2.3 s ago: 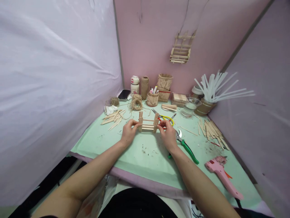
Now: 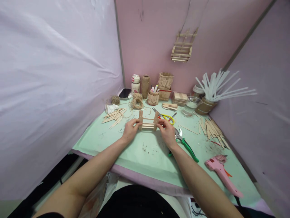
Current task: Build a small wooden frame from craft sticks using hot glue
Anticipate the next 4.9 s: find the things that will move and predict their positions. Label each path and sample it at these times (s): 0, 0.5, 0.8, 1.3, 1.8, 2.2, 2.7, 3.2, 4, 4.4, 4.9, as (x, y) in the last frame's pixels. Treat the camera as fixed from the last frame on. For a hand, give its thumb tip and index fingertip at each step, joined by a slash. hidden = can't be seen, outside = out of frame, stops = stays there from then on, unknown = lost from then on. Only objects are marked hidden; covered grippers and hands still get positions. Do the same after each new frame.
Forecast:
pink hot glue gun: (220, 170) (220, 170) (220, 170) (220, 170) (220, 170) (220, 170) (220, 170) (220, 170) (225, 169) (227, 168) (191, 167)
wooden craft stick: (149, 124) (149, 124) (149, 124) (148, 124) (148, 124) (150, 125) (156, 129) (154, 140) (153, 140) (153, 140) (153, 142)
left hand: (141, 122)/(142, 123) (141, 122)/(142, 123) (141, 123)/(142, 123) (141, 122)/(142, 123) (140, 123)/(141, 123) (140, 124)/(140, 125) (149, 136)/(150, 138) (155, 137)/(155, 139) (155, 140)/(154, 139) (155, 141)/(154, 140) (155, 143)/(156, 142)
right hand: (158, 123)/(157, 122) (158, 123)/(157, 122) (158, 123)/(157, 122) (158, 124)/(157, 123) (159, 123)/(157, 122) (161, 124)/(160, 122) (165, 128)/(165, 127) (165, 145)/(162, 141) unknown

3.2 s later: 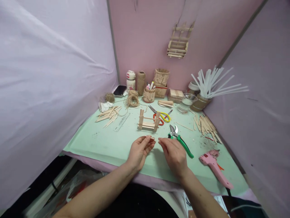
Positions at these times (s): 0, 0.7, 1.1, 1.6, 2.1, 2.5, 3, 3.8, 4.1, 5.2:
pink hot glue gun: (213, 165) (218, 164) (220, 163) (186, 164) (183, 163) (183, 162) (184, 163) (184, 164) (170, 163) (170, 161)
wooden craft stick: (150, 139) (149, 139) (149, 139) (149, 141) (148, 142) (149, 143) (149, 143) (148, 143) stops
left hand: (151, 136)/(150, 138) (151, 139)/(150, 138) (151, 139)/(150, 138) (151, 142)/(152, 140) (152, 144)/(153, 141) (153, 144)/(153, 142) (152, 144)/(153, 141) (153, 144)/(154, 143) (152, 146)/(155, 145) (153, 146)/(156, 146)

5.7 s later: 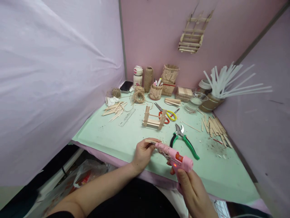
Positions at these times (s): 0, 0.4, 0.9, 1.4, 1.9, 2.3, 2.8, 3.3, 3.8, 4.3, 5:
pink hot glue gun: (176, 160) (193, 167) (215, 167) (217, 170) stops
wooden craft stick: (152, 142) (155, 141) (152, 129) (154, 128) (158, 123) (155, 121) stops
left hand: (157, 143)/(160, 142) (159, 144)/(160, 142) (154, 129)/(153, 130) (156, 127)/(155, 129) (148, 127)/(146, 127) (144, 121)/(145, 115) (147, 120)/(148, 117) stops
right hand: (178, 168)/(169, 156) (189, 175)/(178, 158) (212, 167)/(222, 169) (168, 133)/(166, 133) (170, 125)/(169, 128) (167, 124)/(167, 127) (166, 122)/(166, 125) (167, 122)/(166, 125) (166, 122)/(166, 125) (165, 124)/(166, 122) (164, 119)/(165, 112)

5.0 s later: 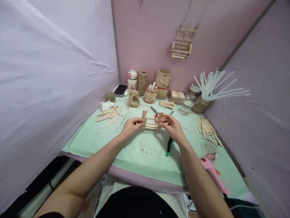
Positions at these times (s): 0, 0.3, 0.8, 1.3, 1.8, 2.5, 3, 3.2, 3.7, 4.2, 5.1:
right hand: (160, 122)/(161, 116) (161, 122)/(161, 118) (160, 126)/(161, 117) (160, 124)/(160, 120) (159, 125)/(161, 120) (158, 125)/(160, 122) (158, 125)/(160, 121) (158, 124)/(159, 122) (160, 126)/(163, 119) (161, 128)/(160, 115) (205, 121)/(203, 121)

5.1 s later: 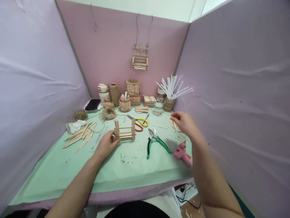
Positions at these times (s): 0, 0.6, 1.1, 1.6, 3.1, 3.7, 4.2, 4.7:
pink hot glue gun: (183, 155) (183, 155) (183, 155) (183, 155) (183, 155) (183, 155) (188, 149) (161, 160)
wooden craft stick: hidden hidden hidden hidden (130, 151) (130, 153) (131, 155) (136, 160)
left hand: (120, 138)/(118, 135) (119, 137)/(117, 131) (120, 139)/(118, 132) (119, 139)/(117, 132) (130, 150)/(129, 150) (129, 152)/(128, 150) (132, 154)/(131, 152) (137, 160)/(138, 157)
right hand: (170, 119)/(169, 119) (166, 126)/(165, 127) (171, 123)/(171, 123) (170, 118)/(173, 119) (143, 164)/(141, 153) (178, 157)/(184, 153) (182, 153)/(179, 150) (159, 164)/(155, 167)

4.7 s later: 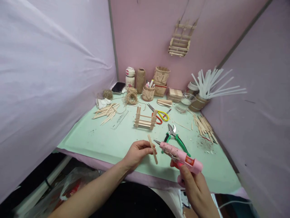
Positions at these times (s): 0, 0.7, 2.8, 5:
pink hot glue gun: (182, 160) (180, 159) hidden (200, 161)
wooden craft stick: (153, 150) (154, 151) (148, 142) (146, 138)
left hand: (154, 150)/(155, 147) (156, 153)/(157, 151) (149, 141)/(148, 140) (146, 137)/(145, 136)

